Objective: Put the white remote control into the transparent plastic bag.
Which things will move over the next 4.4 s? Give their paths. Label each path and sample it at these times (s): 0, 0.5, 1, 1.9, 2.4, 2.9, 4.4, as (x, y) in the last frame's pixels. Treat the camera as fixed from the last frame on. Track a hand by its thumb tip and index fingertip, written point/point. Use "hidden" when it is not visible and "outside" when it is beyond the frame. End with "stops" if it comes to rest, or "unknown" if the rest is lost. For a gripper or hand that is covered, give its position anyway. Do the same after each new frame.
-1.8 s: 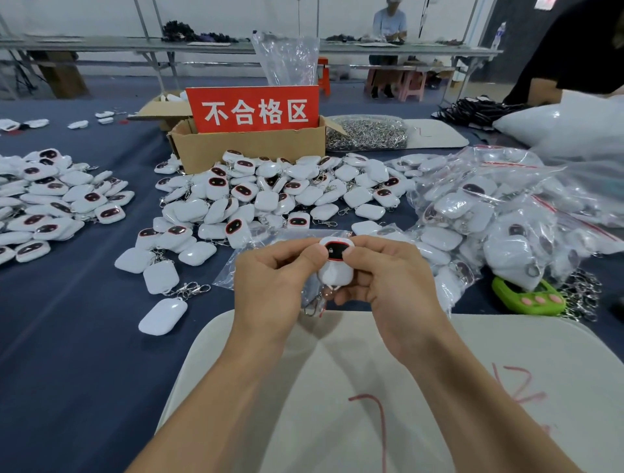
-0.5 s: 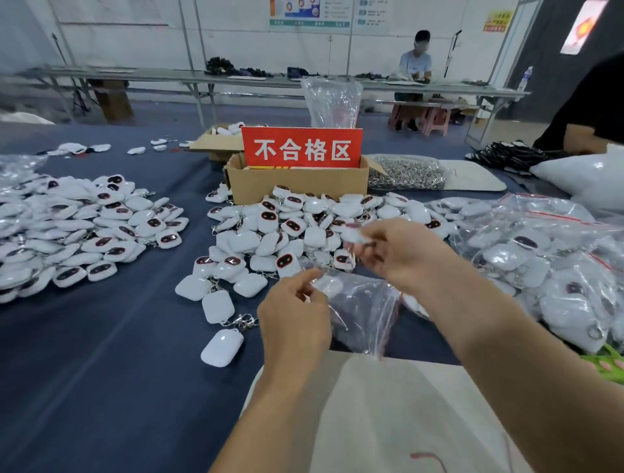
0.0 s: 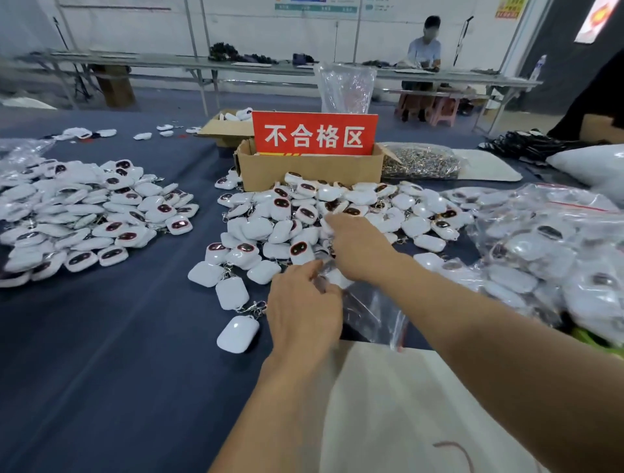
transparent plastic bag: (371, 310) (391, 307) (345, 299) (349, 299) (340, 298) (343, 299) (352, 290)
white remote control: hidden (419, 254) (424, 296) (422, 301) (421, 296) (423, 291) (408, 281)
left hand: (324, 282)/(329, 257) (360, 264)/(359, 238) (414, 295)/(420, 269) (423, 300)/(437, 282) (423, 294)/(429, 278) (425, 291)/(430, 265) (404, 295)/(422, 256)
right hand: (345, 246)/(331, 225) (417, 260)/(412, 260) (427, 295)/(417, 293) (425, 294)/(415, 299) (420, 317)/(408, 297) (414, 304)/(418, 291) (418, 287)/(409, 307)

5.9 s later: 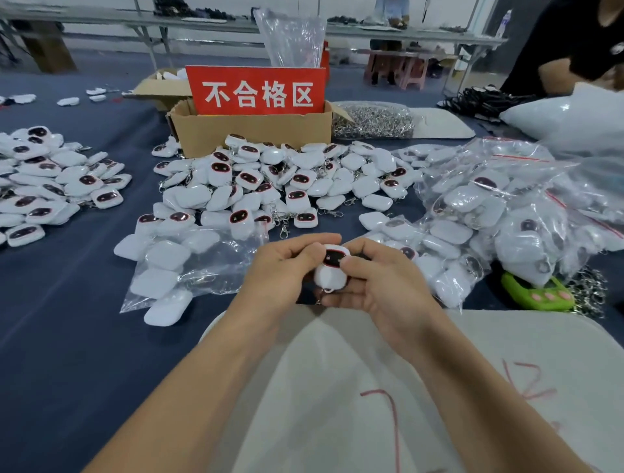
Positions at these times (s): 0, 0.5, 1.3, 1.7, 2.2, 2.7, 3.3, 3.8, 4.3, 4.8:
transparent plastic bag: (200, 268) (200, 268) (200, 268) (200, 268) (200, 268) (200, 268) (181, 262) (170, 261) (167, 260) (165, 263)
white remote control: (331, 267) (341, 264) (335, 262) (335, 252) (332, 255) (331, 246) (319, 257) hidden hidden hidden
left hand: (320, 245)/(342, 237) (327, 260)/(349, 238) (334, 258)/(339, 242) (335, 246)/(336, 233) (325, 261)/(340, 238) (311, 234)/(330, 255) (274, 248)/(243, 205) (258, 235)/(253, 178) (247, 230)/(246, 171) (242, 226)/(246, 192)
right hand: (338, 263)/(329, 260) (342, 260)/(341, 260) (333, 277)/(330, 259) (339, 265)/(338, 249) (347, 255)/(342, 246) (347, 245)/(336, 243) (331, 257)/(320, 259) (262, 239)/(248, 244) (269, 246)/(250, 226) (295, 238)/(299, 212)

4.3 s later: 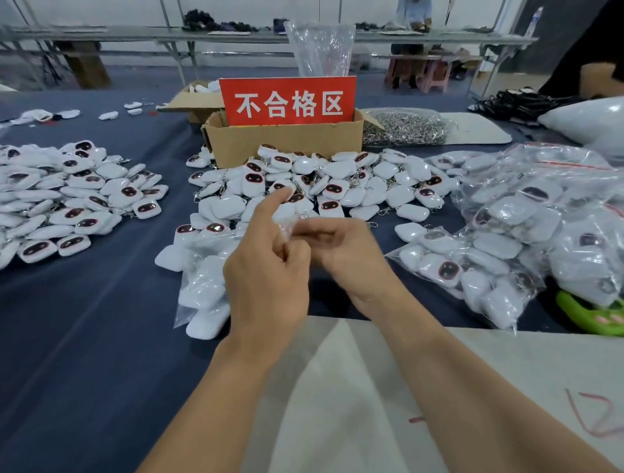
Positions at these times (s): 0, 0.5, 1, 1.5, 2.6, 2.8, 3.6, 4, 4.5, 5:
transparent plastic bag: (210, 273) (206, 275) (211, 279) (220, 281) (220, 281) (220, 281) (220, 281) (220, 281) (220, 281) (216, 278)
white remote control: (336, 226) (332, 224) (331, 261) (379, 278) (377, 280) (373, 281) (383, 271) (378, 269) (387, 268) (390, 258)
left hand: (288, 243)/(288, 185) (282, 240)/(287, 205) (316, 248)/(341, 234) (342, 266)/(364, 245) (381, 268)/(381, 260) (380, 269)/(375, 262) (368, 268)/(380, 256) (368, 274)/(384, 250) (380, 287)/(394, 245) (322, 263)/(304, 224)
right hand: (306, 258)/(288, 239) (331, 250)/(334, 223) (322, 260)/(334, 233) (361, 286)/(368, 281) (394, 317)/(351, 295) (394, 318)/(355, 299) (374, 294)/(362, 287) (395, 271)/(383, 259) (399, 269)/(401, 244) (387, 262)/(391, 253)

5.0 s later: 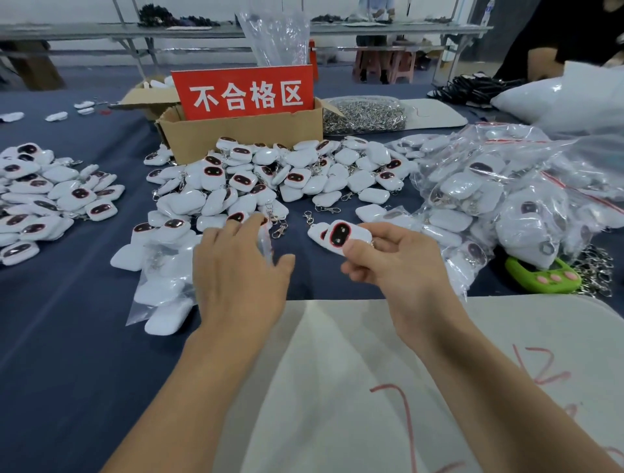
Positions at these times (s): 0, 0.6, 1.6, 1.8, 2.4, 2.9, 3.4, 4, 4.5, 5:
transparent plastic bag: (175, 273) (174, 268) (196, 267) (196, 273) (196, 273) (196, 273) (196, 273) (196, 273) (196, 273) (190, 273)
white remote control: (347, 238) (278, 235) hidden hidden hidden hidden hidden hidden hidden hidden
white remote control: (320, 233) hidden (318, 247) (328, 254) (340, 245) (339, 261) (327, 253) (339, 251) (334, 238) (330, 240)
left hand: (284, 250)/(262, 212) (264, 240)/(255, 190) (297, 257)/(304, 233) (309, 264)/(314, 261) (329, 248)/(334, 236) (333, 262)/(341, 258) (324, 246)/(328, 253) (332, 252)/(333, 232) (326, 242)/(331, 226) (296, 242)/(290, 232)
right hand: (344, 242)/(348, 234) (287, 243)/(282, 252) (334, 258)/(318, 228) (328, 251)/(326, 229) (342, 249)/(340, 232) (351, 258)/(336, 247) (337, 262)/(323, 241) (343, 259)/(333, 238) (353, 236)/(351, 195) (339, 246)/(335, 264)

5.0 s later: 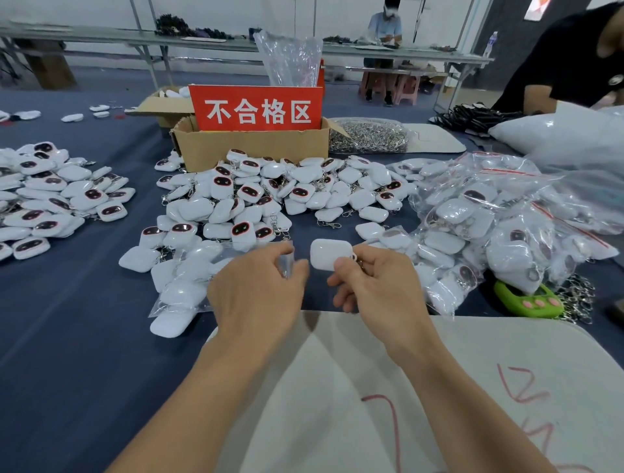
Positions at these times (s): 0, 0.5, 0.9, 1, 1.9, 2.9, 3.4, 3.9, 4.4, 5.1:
transparent plastic bag: (198, 278) (193, 275) (186, 268) (186, 268) (208, 277) (210, 277) (213, 274) (208, 275) (207, 276) (186, 268)
white remote control: (331, 255) (295, 249) hidden hidden hidden hidden hidden hidden hidden hidden
white remote control: (370, 231) (370, 231) (370, 231) (366, 234) (326, 263) (327, 260) (330, 261) (333, 266) (340, 254) hidden
left hand: (298, 254)/(294, 244) (283, 252)/(283, 203) (254, 237)/(261, 188) (258, 238)/(262, 191) (317, 257)/(320, 243) (324, 259)/(329, 248) (319, 265)/(319, 240) (315, 263)/(323, 242) (307, 266)/(296, 238) (250, 229)/(247, 179)
right hand: (339, 261)/(334, 277) (304, 257)/(316, 278) (283, 238)/(273, 244) (341, 217)/(336, 223) (331, 267)/(323, 266) (321, 279)/(322, 262) (346, 263)/(338, 254) (343, 260)/(326, 259) (340, 259)/(332, 252) (256, 251)/(267, 269)

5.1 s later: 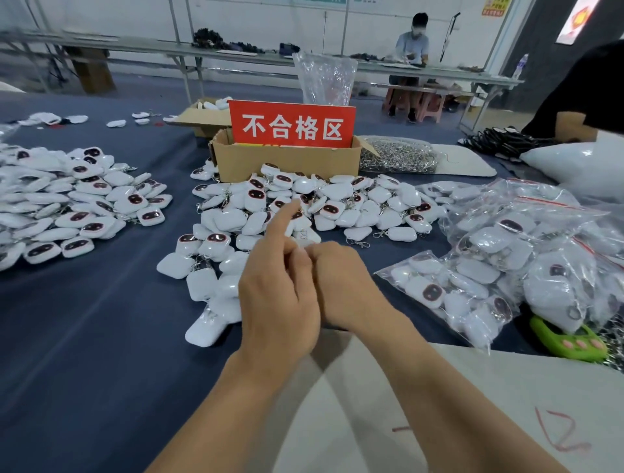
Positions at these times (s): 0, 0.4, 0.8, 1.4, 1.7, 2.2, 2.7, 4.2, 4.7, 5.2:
transparent plastic bag: (231, 283) (247, 291) (253, 294) (253, 297) (253, 296) (253, 294) (249, 293) (235, 291) (246, 294) (257, 300)
white remote control: hidden hidden (342, 261) (377, 297) (366, 299) (369, 294) (366, 283) hidden hidden hidden
white remote control: hidden hidden hidden (378, 260) (378, 260) (378, 260) (378, 260) (378, 260) (370, 272) (378, 290)
white remote control: hidden hidden (363, 245) (390, 261) stops
left hand: (290, 248)/(292, 199) (330, 272)/(344, 250) (342, 295)/(338, 305) (370, 288)/(380, 272) (360, 290)/(374, 275) (365, 291)/(379, 261) (346, 293)/(359, 257) (309, 266)/(306, 214) (338, 283)/(343, 268) (375, 275)/(381, 271)
right hand: (290, 267)/(300, 286) (342, 242)/(345, 213) (353, 263)/(356, 279) (380, 299)/(368, 307) (366, 310)/(361, 319) (369, 307)/(366, 307) (372, 286)/(376, 278) (378, 226)/(358, 221) (376, 272)/(372, 287) (374, 297)/(370, 297)

